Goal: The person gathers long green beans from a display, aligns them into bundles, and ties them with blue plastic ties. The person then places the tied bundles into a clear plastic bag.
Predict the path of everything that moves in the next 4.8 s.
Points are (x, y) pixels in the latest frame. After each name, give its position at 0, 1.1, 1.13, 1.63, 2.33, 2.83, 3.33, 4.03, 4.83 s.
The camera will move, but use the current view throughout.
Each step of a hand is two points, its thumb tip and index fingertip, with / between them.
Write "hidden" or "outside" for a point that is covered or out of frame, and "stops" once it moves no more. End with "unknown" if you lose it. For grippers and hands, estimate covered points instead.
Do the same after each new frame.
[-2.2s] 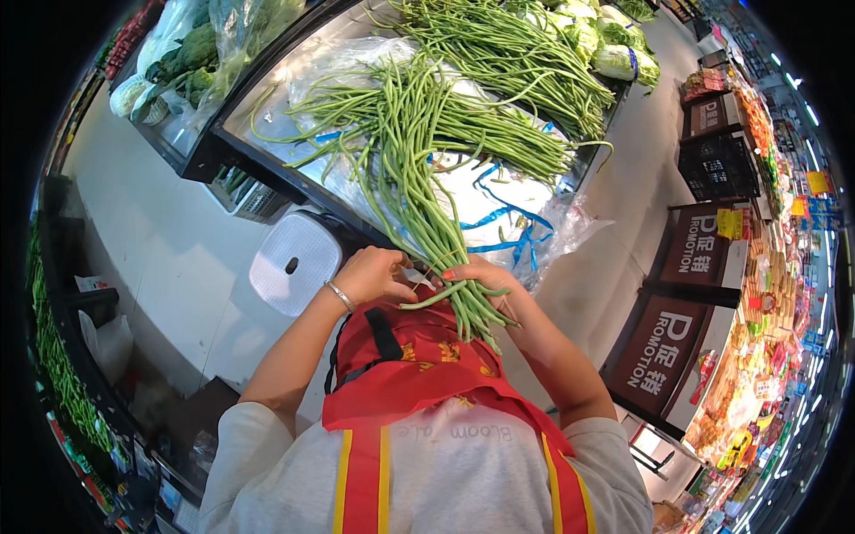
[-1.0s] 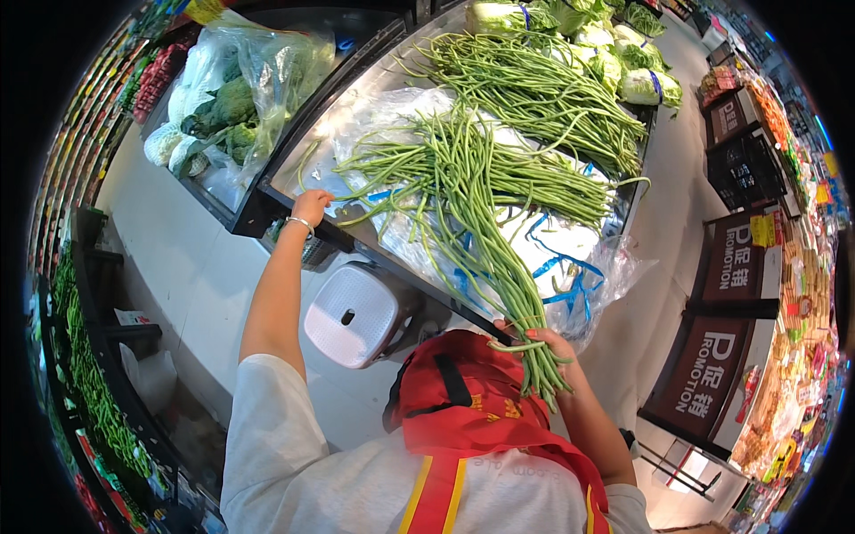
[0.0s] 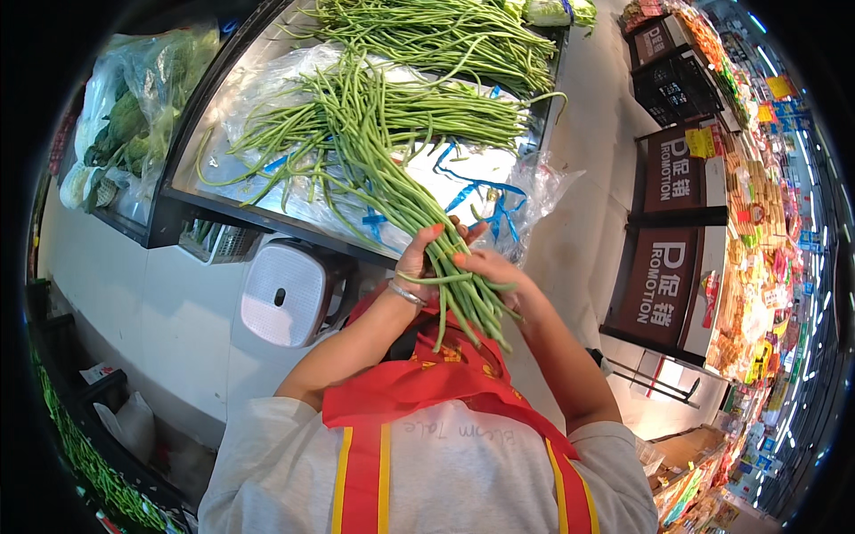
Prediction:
right hand: (456, 252)/(447, 261) (465, 249)/(460, 243) (463, 249)/(459, 243) (462, 262)/(469, 258) (496, 293)/(499, 291) (461, 261)/(454, 249) (511, 253)/(512, 243) (520, 291)/(527, 286) (505, 333)/(515, 328)

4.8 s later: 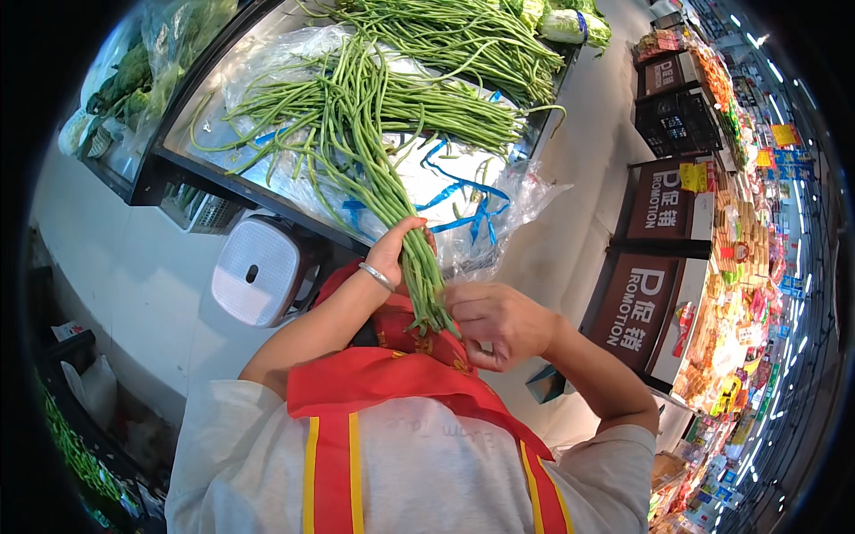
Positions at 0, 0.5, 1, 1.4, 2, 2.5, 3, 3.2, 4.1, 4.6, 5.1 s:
bundle of long green beans: (374, 180) (376, 179) (383, 175) (386, 173) (390, 173) (366, 170) (350, 177) (342, 177) (415, 189) (370, 149) outside
left hand: (421, 219)/(422, 226) (423, 216)/(423, 226) (425, 216)/(428, 222) (430, 218)/(432, 221) (380, 260)/(370, 244) (347, 304)/(340, 301) (304, 351)/(305, 356) (283, 339)/(288, 334) (357, 112)/(409, 102) (290, 71)/(307, 60) (388, 31)/(382, 29)
right hand: (471, 331)/(482, 328) (486, 240)/(488, 200) (489, 255)/(457, 205) (467, 251)/(437, 249) (392, 243)/(383, 252) (322, 252)/(315, 259) (317, 247)/(312, 257) (307, 267)/(304, 273) (513, 332)/(497, 293) (506, 219)/(499, 183) (547, 59)/(560, 40)

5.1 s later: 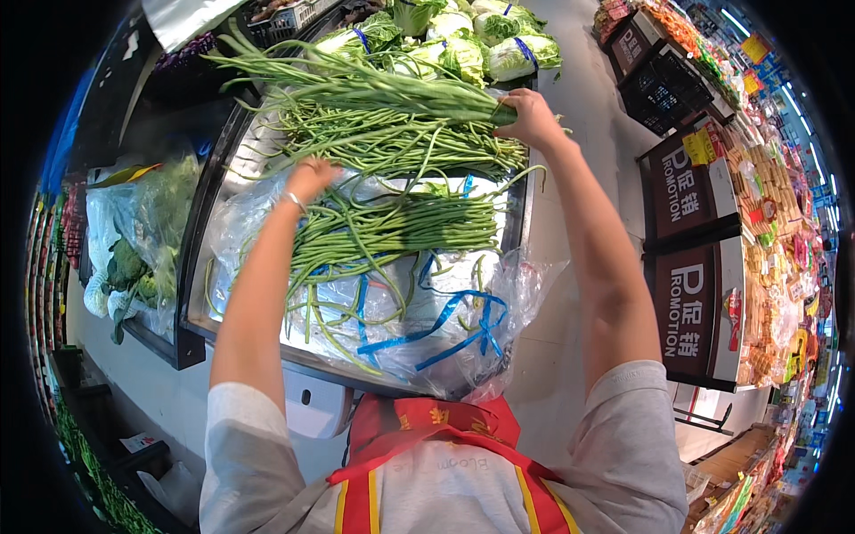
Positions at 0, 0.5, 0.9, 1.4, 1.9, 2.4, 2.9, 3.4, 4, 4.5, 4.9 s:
bundle of long green beans: (394, 93) (412, 126) (412, 126) (412, 126) (412, 126) (412, 126) (412, 126) (412, 126) (412, 126) hidden hidden
bunch of long green beans: (381, 230) (385, 235) (355, 291) (374, 289) (356, 316) (357, 321) (345, 329) (351, 326) (328, 351) (349, 351) (348, 365)
knotted blue plastic tie: (461, 320) (461, 320) (448, 309) (439, 390) (416, 401) (414, 423) stops
clear plastic bag: (394, 294) (394, 294) (396, 259) (374, 387) stops
single long green bean: hidden hidden hidden hidden hidden hidden hidden hidden (451, 358) (477, 321) (359, 315)
left hand: (337, 170)/(333, 167) (446, 263)/(451, 212) (415, 332)/(423, 315) (395, 321)/(417, 322) (393, 350)/(397, 339) (423, 367)/(422, 353) (394, 327)/(402, 308) (404, 329)/(418, 319) (333, 381)/(354, 365) (375, 362)/(391, 354) (374, 379)/(391, 363)
right hand: (499, 134)/(504, 104) (469, 257)/(464, 214) (449, 343)/(447, 325) (439, 305)/(430, 319) (430, 313)/(417, 326) (424, 311)/(415, 321) (410, 320)/(404, 329) (415, 375)/(426, 342) (498, 352)/(494, 343) (455, 278)/(445, 285) (322, 262)/(330, 268)

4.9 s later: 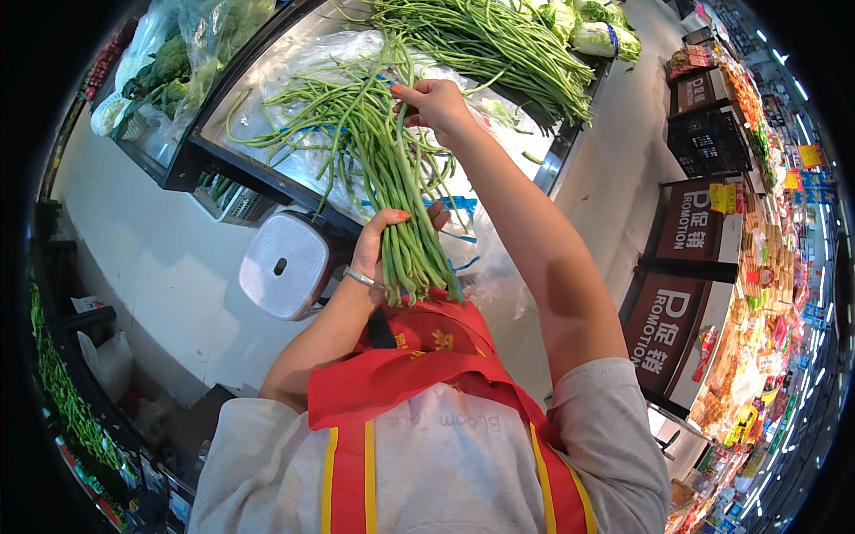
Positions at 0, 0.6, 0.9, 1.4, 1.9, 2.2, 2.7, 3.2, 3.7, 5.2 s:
bunch of long green beans: (387, 180) (381, 173) (386, 174) (356, 180) (358, 182) (361, 182) (359, 185) (356, 182) (369, 182) (372, 195)
single long green bean: hidden hidden hidden hidden hidden hidden hidden (467, 130) (496, 177) (474, 199)
left hand: (402, 213)/(424, 204) (391, 201)/(412, 193) (388, 204)/(410, 195) (348, 227)/(371, 214) (354, 226)/(376, 215) (367, 233)/(387, 221) (362, 233)/(381, 222) (353, 240)/(374, 227) (367, 237)/(386, 227) (395, 234)/(408, 234)
right hand: (398, 85)/(397, 99) (450, 270)/(445, 262) (429, 261)/(437, 252) (533, 220)/(539, 216) (418, 213)/(427, 222) (444, 210)/(447, 212) (448, 273)/(448, 248) (498, 161)/(501, 160) (520, 196)/(526, 194) (500, 202)/(494, 210)

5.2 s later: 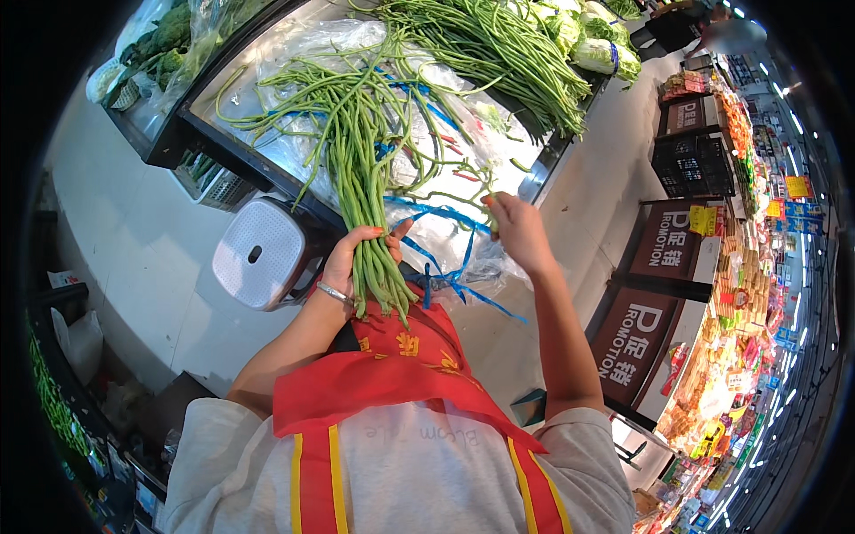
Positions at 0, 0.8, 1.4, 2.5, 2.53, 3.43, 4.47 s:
bunch of long green beans: (358, 187) (347, 181) (350, 185) (361, 178) (359, 176) (354, 178) (324, 168)
single long green bean: (461, 200) (641, 195) hidden hidden hidden hidden hidden
single long green bean: hidden (416, 240) (416, 240) (425, 249) (425, 247) (401, 208) hidden
left hand: (378, 229)/(391, 230) (355, 234)/(370, 234) (359, 235)/(375, 236) (369, 233)/(386, 235) (370, 232)/(387, 234) (362, 217)/(387, 228) (295, 195)/(330, 179)
right hand: (487, 206)/(480, 213) (708, 249)/(691, 228) (507, 149)/(498, 153) (426, 229)/(429, 227) (427, 233)/(428, 229) (431, 212)/(424, 198) (455, 182)/(454, 175)

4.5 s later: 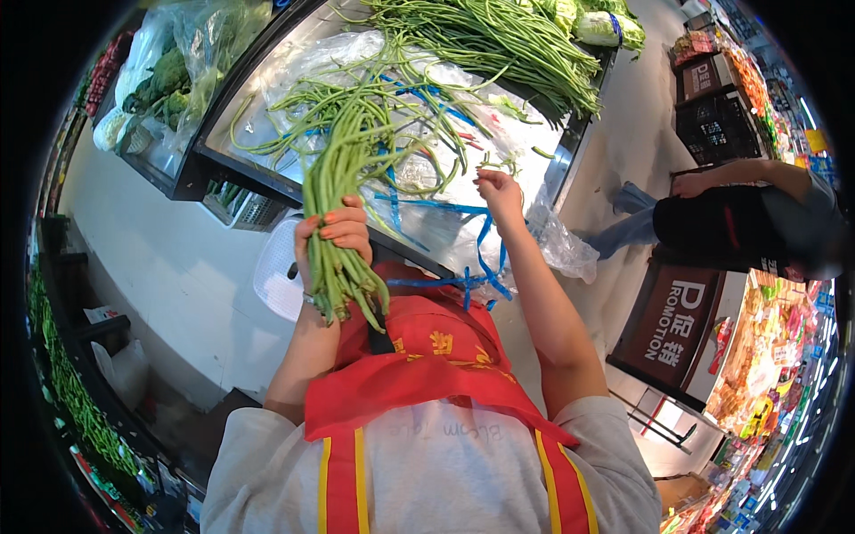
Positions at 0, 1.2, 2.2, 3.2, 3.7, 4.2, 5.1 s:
bunch of long green beans: (341, 187) outside (357, 102) (370, 114) (355, 107) (308, 69) (319, 106)
knotted blue plastic tie: (481, 260) (512, 244) (473, 176) stops
single long green bean: hidden (461, 187) (429, 79) hidden hidden hidden hidden
single long green bean: hidden hidden hidden hidden (350, 167) (409, 144) (385, 130)
right hand: (478, 179)/(476, 172) (511, 200)/(529, 194) (407, 98)/(429, 105) (440, 208)/(437, 202) (367, 195)/(371, 194) (488, 210)/(491, 211) (400, 230)/(409, 227)

